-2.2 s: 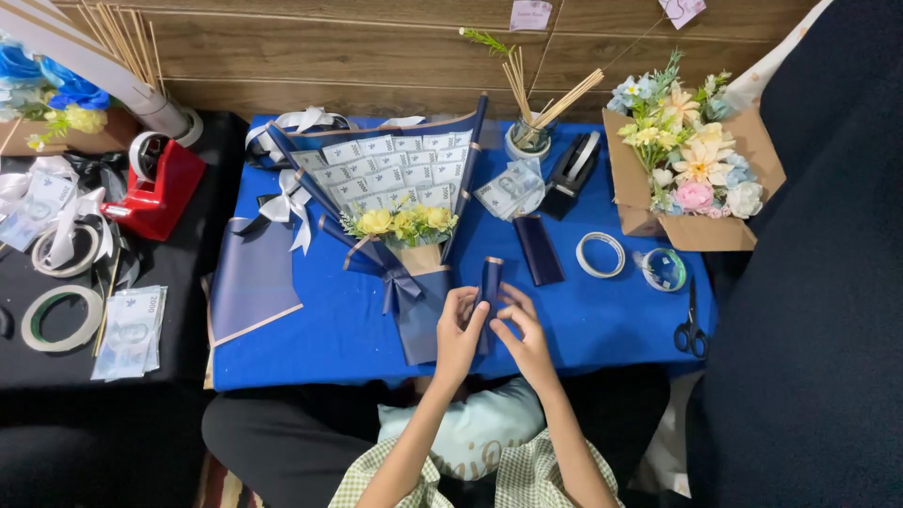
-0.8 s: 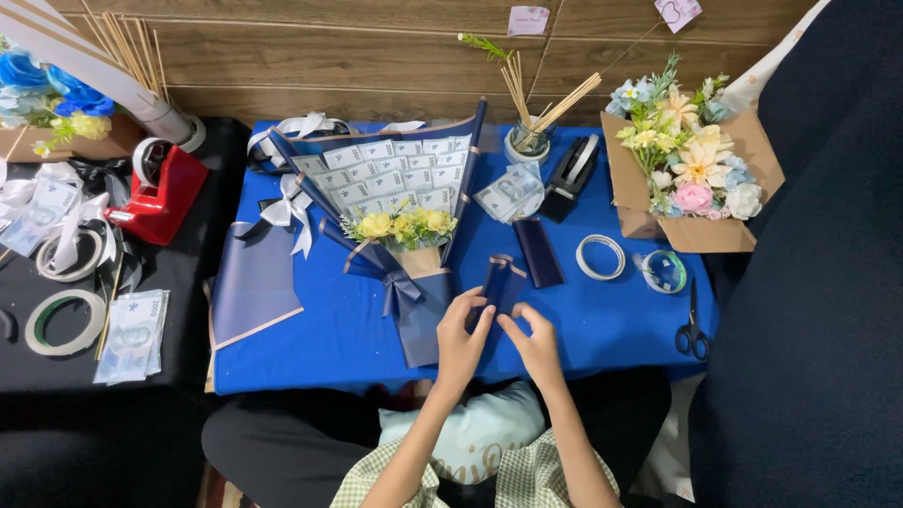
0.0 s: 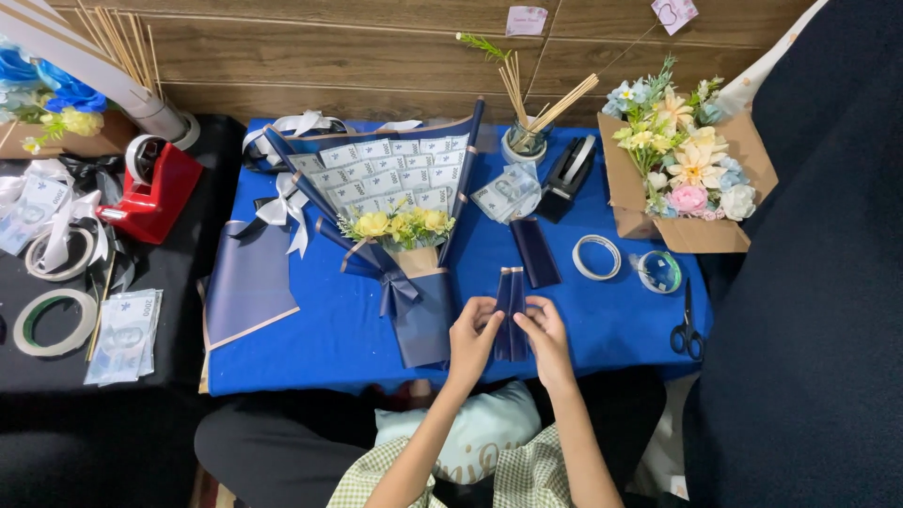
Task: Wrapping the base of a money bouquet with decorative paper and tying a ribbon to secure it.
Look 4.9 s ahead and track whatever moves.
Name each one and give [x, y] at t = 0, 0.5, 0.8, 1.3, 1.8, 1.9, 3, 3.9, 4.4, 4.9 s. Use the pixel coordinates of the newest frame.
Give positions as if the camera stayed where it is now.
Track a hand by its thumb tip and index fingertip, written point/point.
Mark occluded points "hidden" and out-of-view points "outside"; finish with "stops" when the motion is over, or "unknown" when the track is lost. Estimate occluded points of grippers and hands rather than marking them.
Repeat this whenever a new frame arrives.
pleated navy wrapping paper piece: [509, 312] [514, 316] [488, 311] [405, 272] stops
left hand: [500, 312]/[497, 303] [500, 311]/[488, 287] [486, 312]/[479, 295] [394, 270]/[394, 265] [397, 273]/[394, 267] [397, 273]/[394, 266] [391, 274]/[376, 261] [393, 267]/[392, 255] stops
right hand: [510, 312]/[519, 299] [516, 316]/[518, 306] [488, 312]/[491, 302] [412, 268]/[414, 259] [422, 274]/[425, 254] [420, 275]/[421, 253] [412, 266]/[415, 269] [412, 264]/[411, 262] [420, 261]/[429, 251] [416, 266]/[409, 257]

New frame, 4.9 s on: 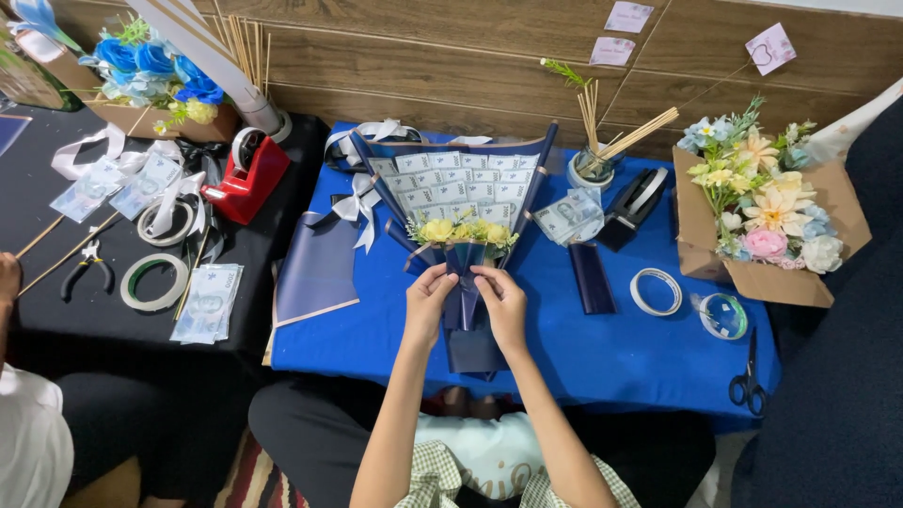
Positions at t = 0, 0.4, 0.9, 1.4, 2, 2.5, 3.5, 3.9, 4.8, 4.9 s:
left hand: [454, 276]/[455, 265] [451, 279]/[451, 268] [452, 275]/[448, 267] [450, 272]/[432, 258] [450, 272]/[441, 272] [452, 276]/[453, 272] [453, 280]/[453, 267] [455, 277]/[458, 264] [471, 268]/[454, 265] [468, 269]/[456, 268]

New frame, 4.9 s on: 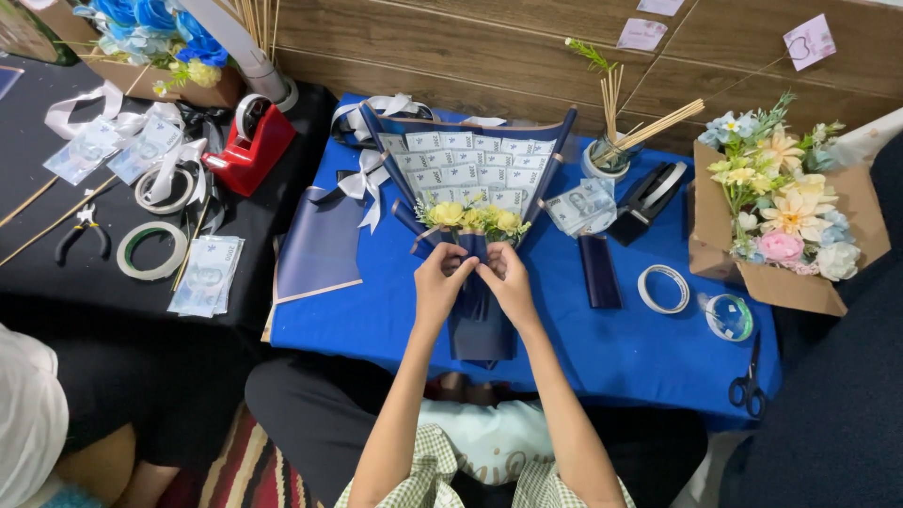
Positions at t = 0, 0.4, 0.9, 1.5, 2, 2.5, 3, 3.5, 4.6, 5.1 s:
left hand: [479, 258]/[467, 256] [465, 261]/[458, 253] [461, 256]/[437, 240] [454, 254]/[456, 246] [460, 275]/[458, 244] [464, 275]/[455, 243] [467, 275]/[454, 243] [465, 274]/[448, 236] [464, 276]/[462, 274] [465, 276]/[469, 275]
right hand: [477, 266]/[482, 254] [483, 256]/[485, 259] [484, 254]/[499, 247] [474, 276]/[470, 249] [474, 277]/[474, 247] [468, 284]/[476, 242] [471, 284]/[479, 243] [475, 279]/[479, 245] [472, 278]/[476, 248] [469, 277]/[474, 275]

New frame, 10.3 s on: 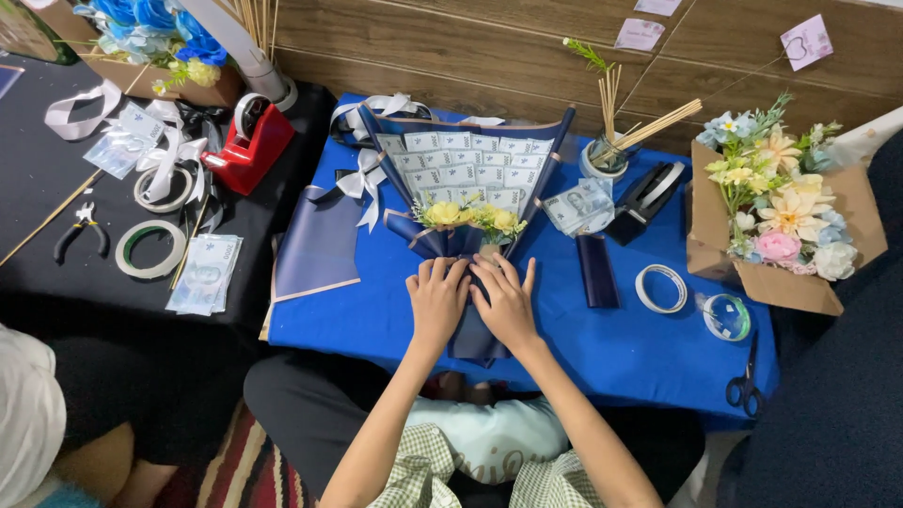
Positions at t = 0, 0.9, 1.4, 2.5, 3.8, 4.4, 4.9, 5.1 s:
right hand: [472, 285]/[472, 269] [527, 271]/[525, 253] [635, 234]/[643, 222] [633, 209]/[642, 218] [505, 272]/[492, 242] [479, 262]/[472, 222] stops

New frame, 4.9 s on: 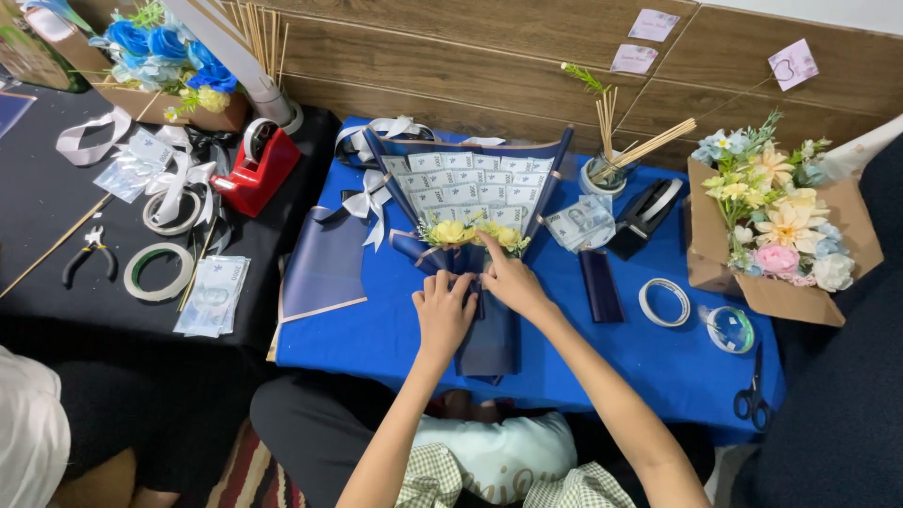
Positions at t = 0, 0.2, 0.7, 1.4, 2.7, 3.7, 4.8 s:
right hand: [485, 277]/[478, 235] [486, 274]/[478, 233] [485, 276]/[475, 231] [492, 281]/[480, 230] [506, 290]/[488, 286] [550, 280]/[539, 266] [643, 218]/[650, 226]

